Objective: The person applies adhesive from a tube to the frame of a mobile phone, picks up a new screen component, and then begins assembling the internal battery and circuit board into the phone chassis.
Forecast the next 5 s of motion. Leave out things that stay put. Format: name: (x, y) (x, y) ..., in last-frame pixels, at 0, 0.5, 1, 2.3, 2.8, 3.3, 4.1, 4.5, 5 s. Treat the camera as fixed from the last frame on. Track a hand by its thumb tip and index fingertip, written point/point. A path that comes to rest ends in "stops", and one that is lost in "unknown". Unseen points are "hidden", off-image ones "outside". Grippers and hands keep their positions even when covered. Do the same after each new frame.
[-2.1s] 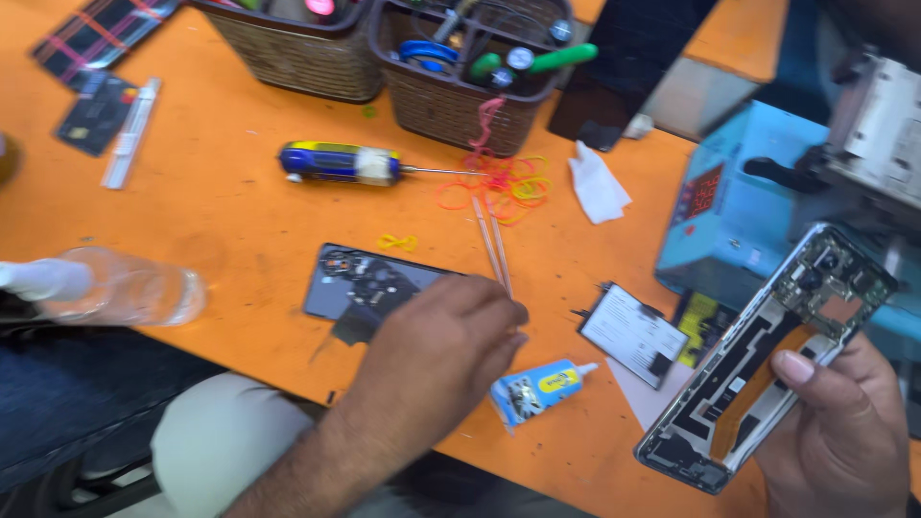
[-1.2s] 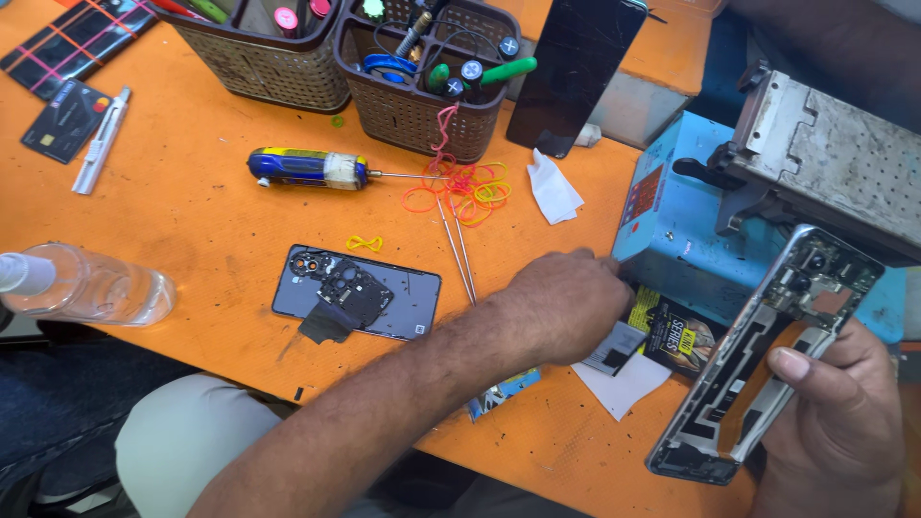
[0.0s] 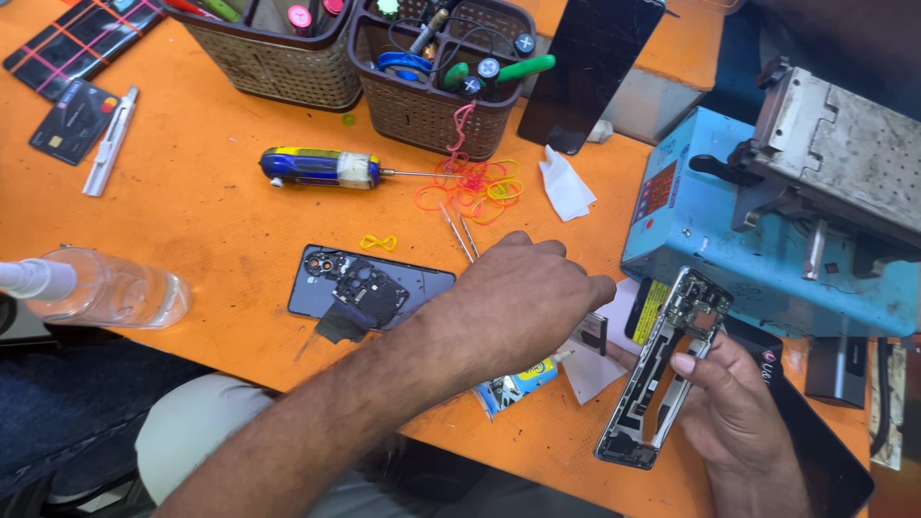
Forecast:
open phone chassis: (663, 368) (655, 365) (660, 345) (572, 348) (575, 346) (575, 348) (561, 367) (563, 390) (569, 398)
phone battery with white label: (587, 331) (368, 309) (301, 405) (446, 384) (543, 357) (554, 363) (556, 384) (557, 417) (558, 429)
left hand: (566, 316)/(588, 306) (377, 333)/(360, 235) (334, 437)/(306, 395) (483, 461)/(416, 345) (537, 419)/(510, 322) (530, 426)/(507, 328) (529, 410)/(496, 335) (527, 409)/(508, 407) (539, 394)/(534, 360)
right hand: (678, 356)/(659, 312) (668, 354)/(653, 324) (673, 343)/(666, 318) (634, 356)/(590, 323) (636, 368)/(591, 338) (630, 372)/(588, 334) (589, 385)/(577, 355) (591, 402)/(570, 367) (589, 414)/(576, 365)

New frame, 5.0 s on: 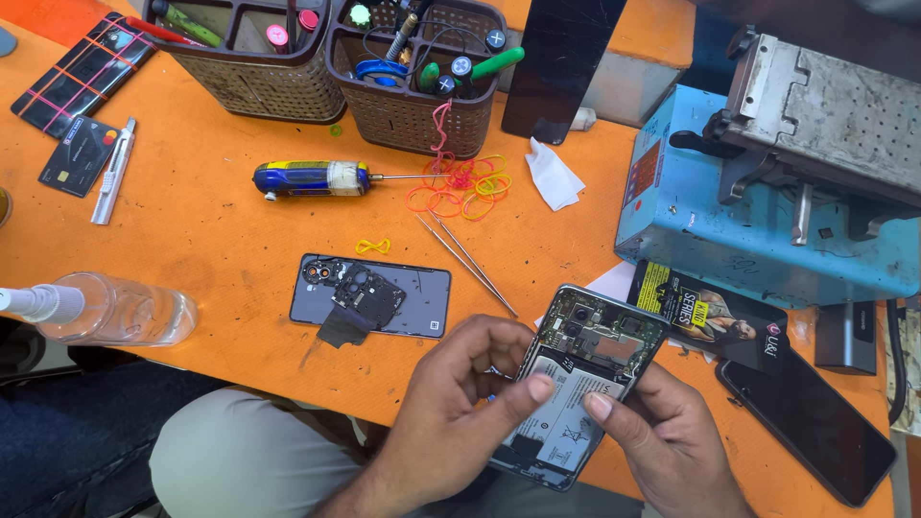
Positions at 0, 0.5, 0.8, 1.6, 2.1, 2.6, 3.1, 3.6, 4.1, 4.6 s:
open phone chassis: (576, 388) (580, 387) (576, 393) (582, 394) (577, 392) (575, 395) (574, 388) (556, 389) (595, 421) (569, 481)
phone battery with white label: (560, 414) (564, 414) (559, 418) (565, 421) (559, 421) (556, 421) (556, 414) (551, 414) (611, 449) (594, 483)
left hand: (543, 385)/(537, 352) (549, 409)/(532, 376) (543, 419)/(519, 381) (551, 422)/(533, 384) (545, 425)/(530, 385) (552, 434)/(537, 403) (553, 427)/(533, 397) (533, 397)/(518, 376) (520, 506)/(474, 381) (504, 465)/(518, 451)
right hand: (598, 404)/(583, 357) (621, 398)/(604, 356) (619, 400)/(609, 368) (618, 416)/(603, 357) (586, 395)/(589, 353) (586, 399)/(586, 372) (584, 395)/(589, 365) (586, 384)/(577, 353) (631, 421)/(589, 386) (613, 456)/(571, 418)

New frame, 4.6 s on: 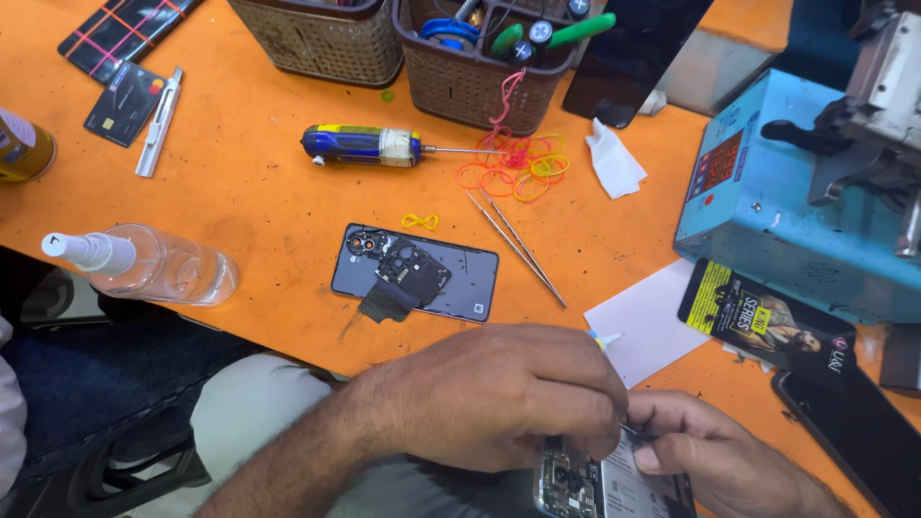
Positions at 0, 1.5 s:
open phone chassis: (612, 482) (605, 372)
left hand: (556, 461)/(577, 449) (577, 363)/(567, 346)
right hand: (651, 460)/(605, 417) (645, 391)/(639, 350)

